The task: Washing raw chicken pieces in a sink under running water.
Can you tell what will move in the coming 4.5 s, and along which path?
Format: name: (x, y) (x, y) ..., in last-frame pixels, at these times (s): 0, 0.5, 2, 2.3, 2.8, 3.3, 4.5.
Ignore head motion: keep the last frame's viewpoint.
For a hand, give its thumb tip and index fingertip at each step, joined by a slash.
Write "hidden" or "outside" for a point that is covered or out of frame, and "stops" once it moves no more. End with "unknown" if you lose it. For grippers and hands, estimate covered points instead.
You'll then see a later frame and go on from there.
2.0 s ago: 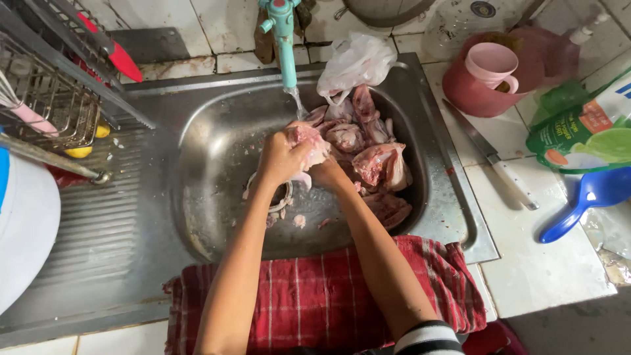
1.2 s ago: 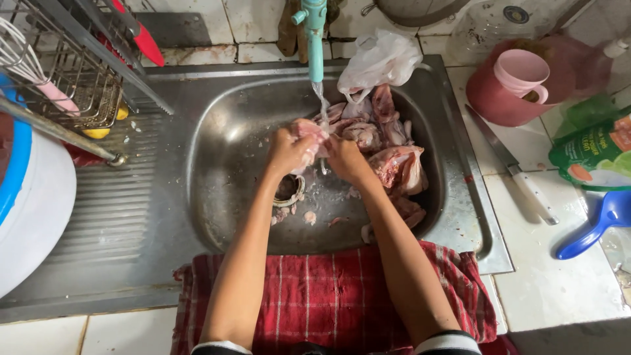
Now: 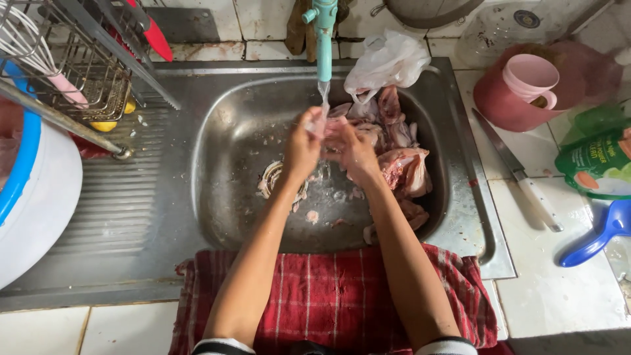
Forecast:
raw chicken leg quarter: (327, 133) (340, 160) (345, 177) (345, 176) (346, 172) (347, 171) (345, 157)
left hand: (324, 132)/(322, 113) (337, 145)/(339, 128) (327, 164)/(326, 160) (328, 162)/(328, 157) (330, 154)/(327, 157) (332, 158)/(339, 151) (334, 165)/(340, 171)
right hand: (341, 116)/(328, 128) (346, 148)/(348, 144) (335, 168)/(334, 159) (336, 170)/(335, 162) (338, 166)/(338, 155) (351, 180)/(344, 158) (361, 120)/(355, 104)

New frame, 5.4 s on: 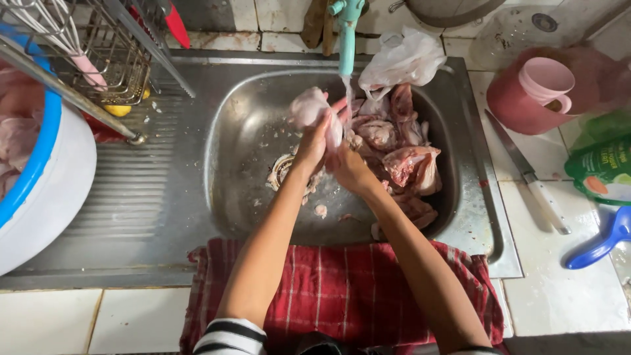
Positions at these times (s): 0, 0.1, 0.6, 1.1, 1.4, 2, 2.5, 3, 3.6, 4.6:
raw chicken leg quarter: (319, 115) (319, 123) (313, 124) (318, 139) (334, 125) (342, 147) (324, 149) (202, 131) hidden outside
raw chicken wing with breast portion: (413, 168) (413, 168) (413, 168) (413, 168) (413, 168) (413, 168) (413, 168) (413, 168) (382, 176) (350, 136)
left hand: (332, 98)/(340, 95) (332, 109)/(323, 97) (325, 96)/(300, 89) (302, 123)/(308, 105) (312, 100)/(346, 114) (339, 112)/(349, 135) (334, 145)/(329, 133) (204, 96)/(203, 118) outside (335, 133)/(332, 124)
right hand: (342, 143)/(330, 159) (327, 166)/(334, 175) (367, 172)/(364, 155) (305, 140)/(313, 129) (319, 134)/(326, 131) (348, 106)/(338, 110) (312, 116)/(315, 104) (356, 142)/(352, 131) (373, 163)/(385, 110) (366, 117)/(355, 122)

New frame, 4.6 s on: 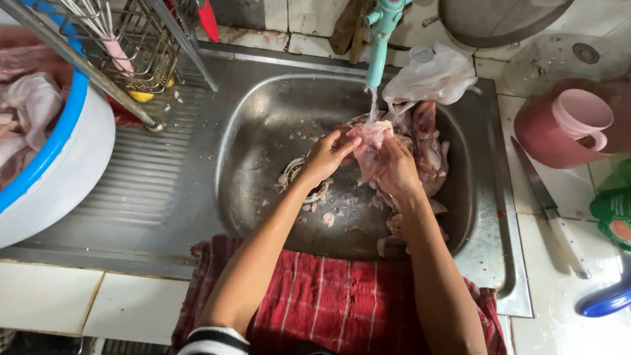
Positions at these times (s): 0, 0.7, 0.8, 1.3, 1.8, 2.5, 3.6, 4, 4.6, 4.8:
raw chicken wing with breast portion: (373, 148) (362, 155) (365, 150) (388, 151) (379, 152) (354, 135) (362, 158) (350, 135) (357, 142) (355, 144)
left hand: (357, 142)/(354, 133) (346, 118)/(370, 122) (333, 112)/(363, 115) (380, 147)/(374, 145) (370, 145)/(370, 132) (366, 115)/(359, 133) (353, 129)/(370, 125) (365, 140)/(368, 116) (358, 177)/(362, 167) (359, 176)/(359, 168)
right hand: (390, 130)/(378, 134) (373, 134)/(352, 143) (349, 154)/(362, 124) (406, 127)/(393, 128) (392, 130)/(378, 125) (359, 138)/(359, 136) (392, 129)/(375, 135) (381, 129)/(365, 137) (353, 148)/(352, 144) (349, 149)/(349, 149)

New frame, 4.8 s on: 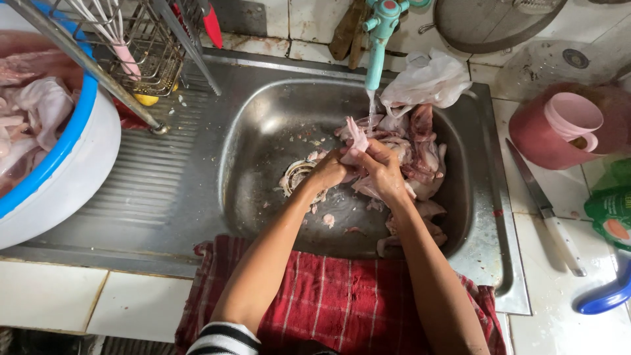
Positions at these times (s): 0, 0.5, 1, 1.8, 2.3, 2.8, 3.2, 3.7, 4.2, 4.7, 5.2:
raw chicken wing with breast portion: (356, 144) (362, 153) (359, 162) (365, 165) (373, 164) (352, 152) (350, 149) (320, 149) (312, 150) (374, 148) (367, 145)
left hand: (359, 177)/(359, 169) (362, 147)/(357, 126) (364, 151)/(362, 144) (355, 140)/(360, 137) (362, 137)/(363, 130) (371, 110)/(374, 122) (355, 154)/(353, 136) (328, 157)/(327, 131) (317, 154)/(318, 129) (365, 141)/(362, 131) (365, 131)/(358, 130)
right hand: (349, 150)/(350, 150) (356, 150)/(358, 157) (355, 160)/(359, 168) (364, 154)/(370, 164) (368, 153)/(375, 165) (392, 111)/(378, 119) (372, 105)/(358, 102) (375, 129)/(349, 123) (365, 130)/(344, 125) (412, 118)/(397, 121) (377, 125)/(373, 128)

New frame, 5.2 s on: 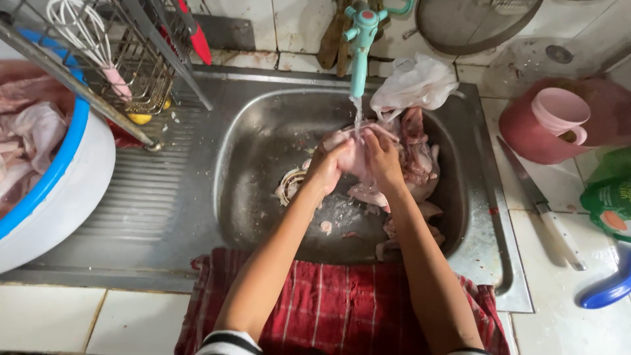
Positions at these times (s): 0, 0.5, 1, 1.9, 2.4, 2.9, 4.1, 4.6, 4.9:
raw chicken wing with breast portion: (357, 150) (357, 147) (361, 147) (303, 132) outside outside hidden hidden hidden
pale raw chicken wing piece: (367, 194) (367, 194) (367, 194) (367, 194) (367, 194) (367, 194) (367, 194) (335, 165) (332, 148)
left hand: (354, 136)/(347, 135) (332, 128)/(336, 136) (338, 126)/(349, 129) (311, 110)/(314, 112) outside (10, 198)/outside outside (327, 181)/(335, 159) (326, 154)/(326, 139)
right hand: (365, 130)/(361, 132) (348, 146)/(360, 145) (376, 135)/(370, 149) (338, 161)/(340, 166) (348, 173)/(339, 167) (344, 176)/(341, 175) (338, 147)/(336, 139) (338, 180)/(341, 148) (343, 147)/(345, 130)

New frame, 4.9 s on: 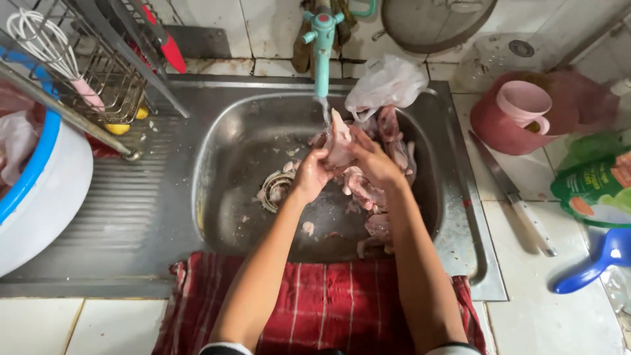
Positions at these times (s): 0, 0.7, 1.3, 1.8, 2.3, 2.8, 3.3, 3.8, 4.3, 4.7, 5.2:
pale raw chicken wing piece: (338, 143) (336, 151) (342, 150) (340, 152) (344, 142) (339, 138) (336, 138) (338, 143) (334, 131) (319, 132) (324, 172)
left hand: (329, 152)/(329, 137) (319, 134)/(333, 144) (350, 152)/(343, 157) (342, 151)/(337, 154) (355, 150)/(348, 151) (342, 133)/(346, 151) (327, 129)/(341, 130) (314, 131)/(344, 134) (344, 146)/(354, 129) (313, 127)/(326, 127) (335, 169)/(322, 155)
right hand: (347, 144)/(348, 128) (341, 168)/(344, 147) (349, 160)/(350, 144) (351, 159)/(347, 152) (350, 140)/(345, 137) (339, 142)/(348, 151) (373, 137)/(356, 146) (377, 129)/(370, 135) (346, 147)/(344, 137) (370, 132)/(355, 125) (349, 129)/(326, 153)

